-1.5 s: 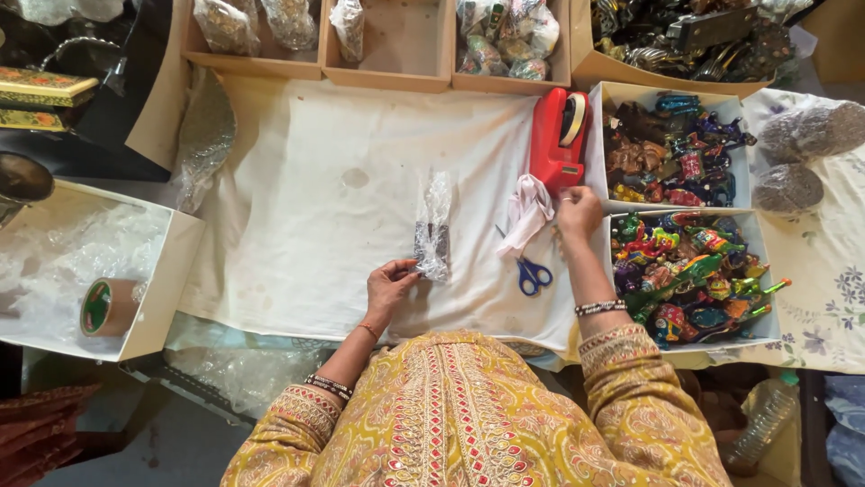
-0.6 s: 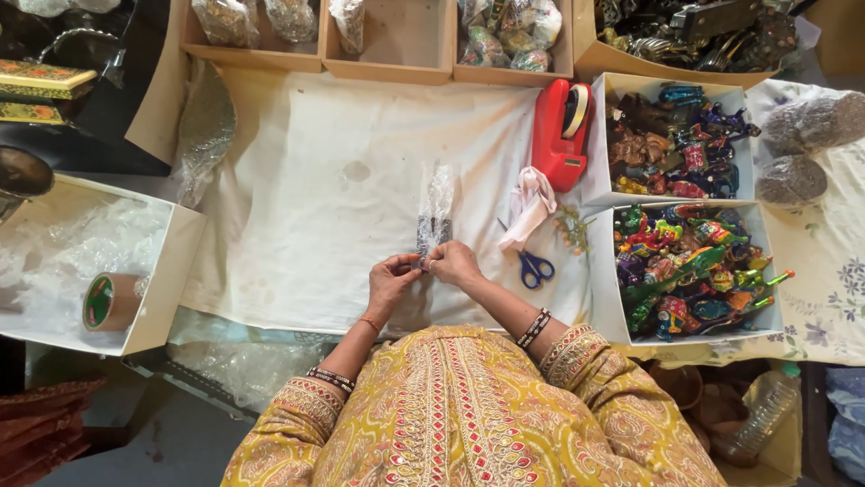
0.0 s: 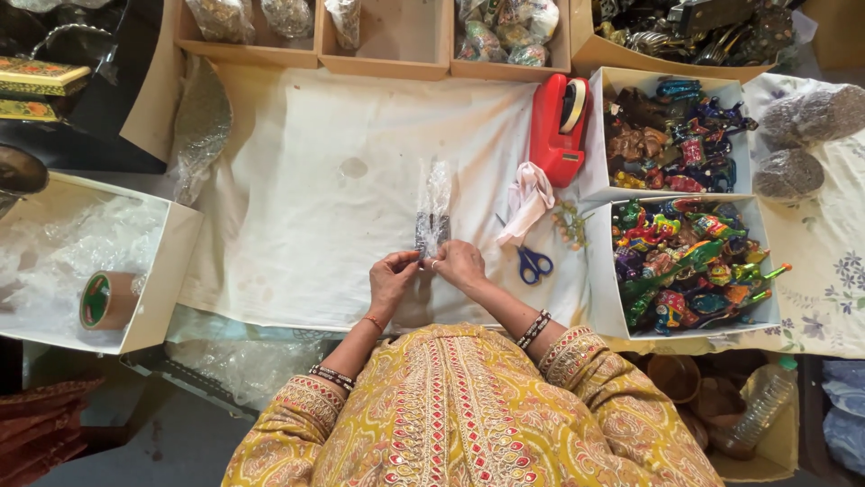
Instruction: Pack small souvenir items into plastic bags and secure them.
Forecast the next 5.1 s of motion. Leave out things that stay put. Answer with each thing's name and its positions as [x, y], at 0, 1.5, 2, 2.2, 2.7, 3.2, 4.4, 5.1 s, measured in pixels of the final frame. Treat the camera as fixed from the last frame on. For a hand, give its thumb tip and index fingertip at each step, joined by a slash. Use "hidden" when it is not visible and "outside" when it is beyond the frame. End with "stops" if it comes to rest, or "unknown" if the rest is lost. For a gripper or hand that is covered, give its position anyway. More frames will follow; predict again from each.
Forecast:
small plaque in clear plastic bag: [432, 223] [429, 247] [431, 258] [430, 260] [430, 269] [431, 211] [430, 219] [427, 219]
left hand: [416, 263]/[417, 253] [422, 229]/[413, 214] [423, 243]/[426, 234] [427, 279]/[430, 262] [433, 312]/[431, 272] [426, 246]/[429, 226] [427, 244]/[421, 246] [422, 257]/[422, 242]
right hand: [426, 265]/[441, 265] [432, 226]/[440, 209] [442, 240]/[441, 235] [445, 270]/[434, 254] [438, 299]/[435, 267] [441, 244]/[434, 225] [444, 255]/[432, 235] [444, 259]/[429, 236]

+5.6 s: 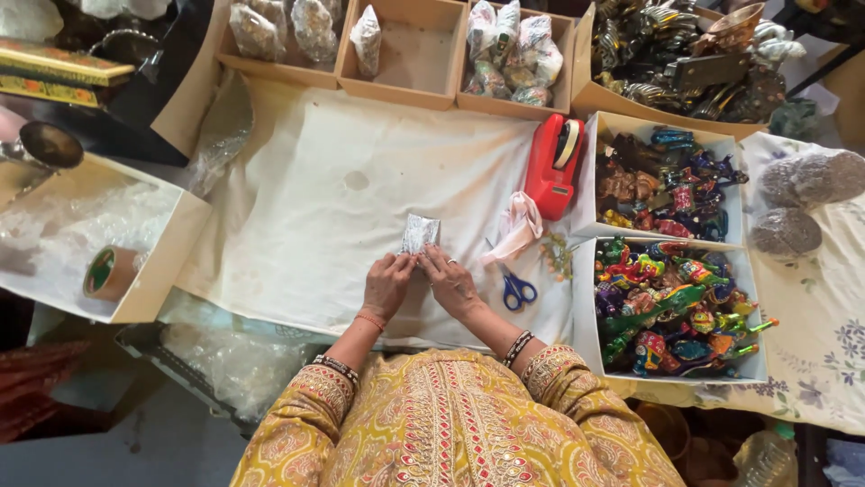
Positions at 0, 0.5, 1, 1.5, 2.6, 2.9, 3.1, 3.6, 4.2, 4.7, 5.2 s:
small plaque in clear plastic bag: [422, 235] [419, 217] stops
left hand: [407, 271]/[414, 258] [405, 253]/[411, 245] [408, 250]/[415, 229] [406, 248]/[414, 237] stops
right hand: [436, 274]/[422, 252] [430, 256]/[417, 235] [434, 259]/[421, 241] [444, 251]/[445, 233] [451, 246]/[448, 237] [570, 197]/[571, 193] [582, 179]/[586, 179] [574, 179]/[574, 183] [582, 182]/[580, 185] [572, 201]/[572, 204] [569, 201]/[569, 207]

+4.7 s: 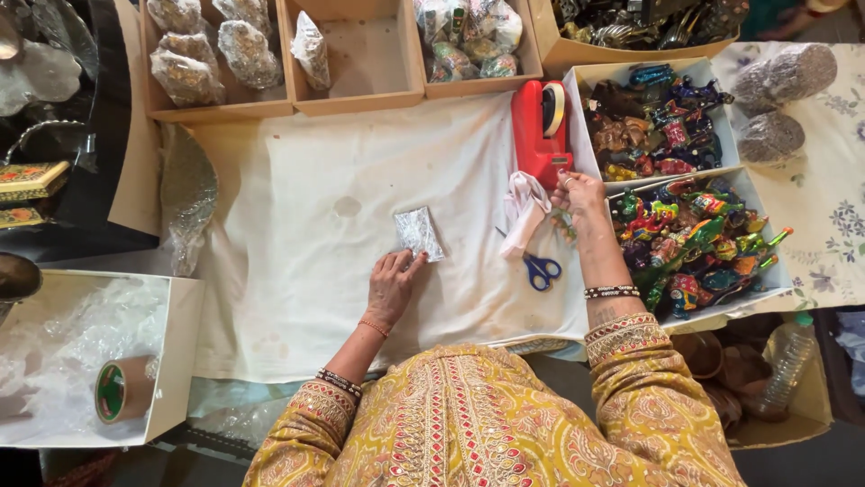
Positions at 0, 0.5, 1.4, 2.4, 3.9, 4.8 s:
small plaque in clear plastic bag: [419, 234] [417, 234] [409, 232] [411, 235] [348, 232] [315, 203]
left hand: [408, 271]/[423, 253] [409, 269]/[423, 253] [411, 270]/[418, 253] [409, 268]/[414, 251] [337, 254]/[345, 255] [321, 238]/[319, 235]
right hand: [561, 172]/[561, 175] [559, 174]/[560, 179] [422, 248]/[425, 253] [424, 258]/[445, 265] [439, 263]/[443, 268] [441, 266]/[445, 272]

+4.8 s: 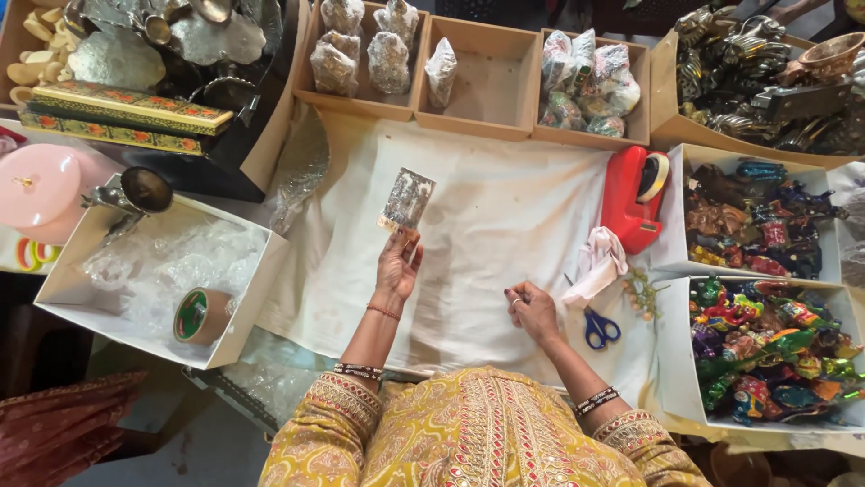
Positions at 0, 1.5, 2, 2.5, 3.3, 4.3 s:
small plaque in clear plastic bag: [407, 200] [482, 272] [418, 191] [362, 125] [361, 111] [365, 116]
left hand: [403, 234]/[402, 230] [466, 294]/[469, 292] [408, 216]/[409, 214] [355, 149]/[358, 146] [381, 130]/[346, 112] [466, 269]/[459, 238]
right hand: [507, 290]/[509, 297] [490, 287]/[485, 283] [484, 279]/[492, 253] [486, 277]/[493, 253] [484, 270]/[491, 246] [492, 267]/[499, 246]

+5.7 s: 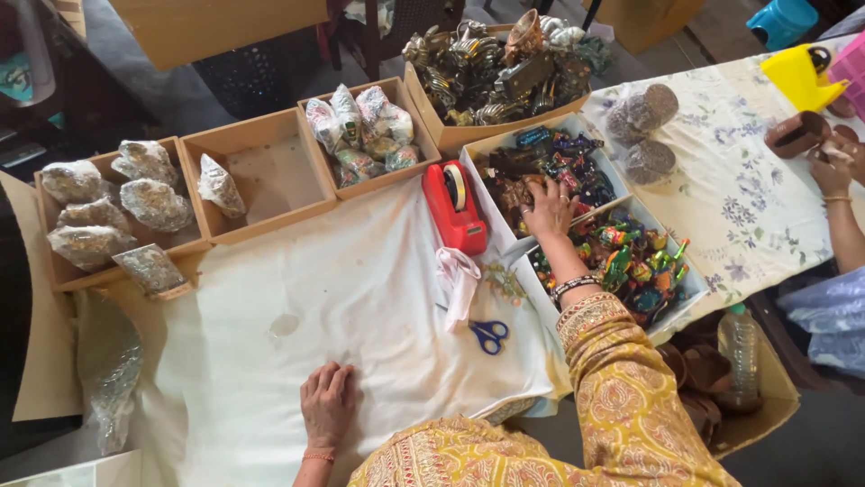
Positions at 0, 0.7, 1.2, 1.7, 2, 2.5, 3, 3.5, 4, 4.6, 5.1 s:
copper-coloured figurine: [524, 193] [517, 195] [473, 218] [357, 344] [359, 351] [373, 352] [365, 349] [357, 378] [362, 377] [361, 375] [366, 363]
pale pink cloth: [457, 284] [457, 284] [457, 284] [457, 284] [443, 264] [420, 312] [413, 316] [361, 352] [359, 356] [372, 349] [343, 366]
left hand: [350, 377]/[348, 369] [350, 374]/[347, 367] [345, 377]/[344, 369] [344, 378]/[341, 370] [341, 380]/[337, 372] [374, 375]/[356, 342] [384, 366]/[342, 345] [377, 387]/[343, 365] stops
right hand: [525, 207]/[533, 184] [522, 210]/[517, 186] [486, 231]/[491, 206] [364, 363]/[373, 327] [447, 296]/[432, 273] [421, 318]/[414, 304] [419, 352]/[410, 329] [369, 366]/[355, 348] [369, 368]/[356, 362] [385, 357]/[371, 351] [358, 375]/[338, 378]

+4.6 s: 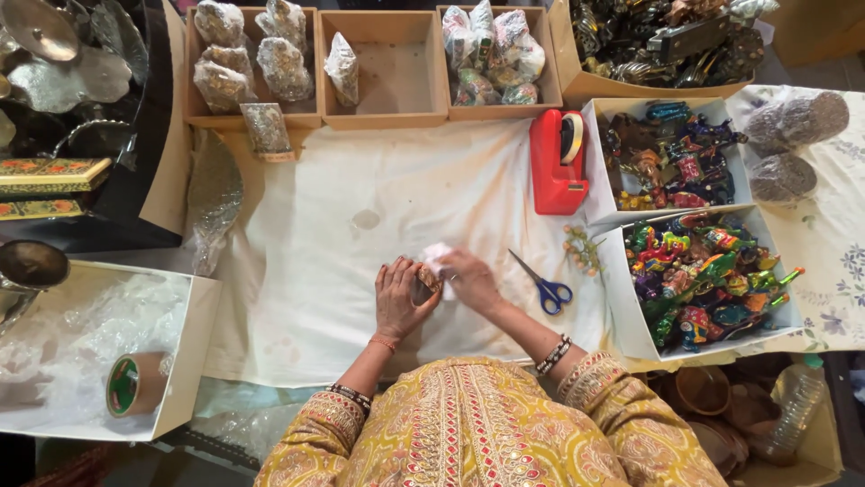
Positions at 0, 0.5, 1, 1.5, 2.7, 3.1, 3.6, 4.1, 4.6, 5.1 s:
copper-coloured figurine: [424, 279] [431, 271] [443, 264] [434, 273] [438, 271] [432, 275] [441, 272] stops
pale pink cloth: [438, 261] [410, 266] [434, 277] [455, 253] [464, 264] [444, 247] [469, 272] [460, 272] [447, 251] [478, 252]
right hand: [452, 269]/[442, 259] [426, 275]/[408, 271] [447, 297]/[438, 291] [464, 269]/[454, 254] [475, 282]/[468, 275] [446, 258]/[442, 248] [484, 291]/[466, 274] [474, 286]/[457, 278] [454, 266]/[445, 250] [474, 269]/[473, 253]

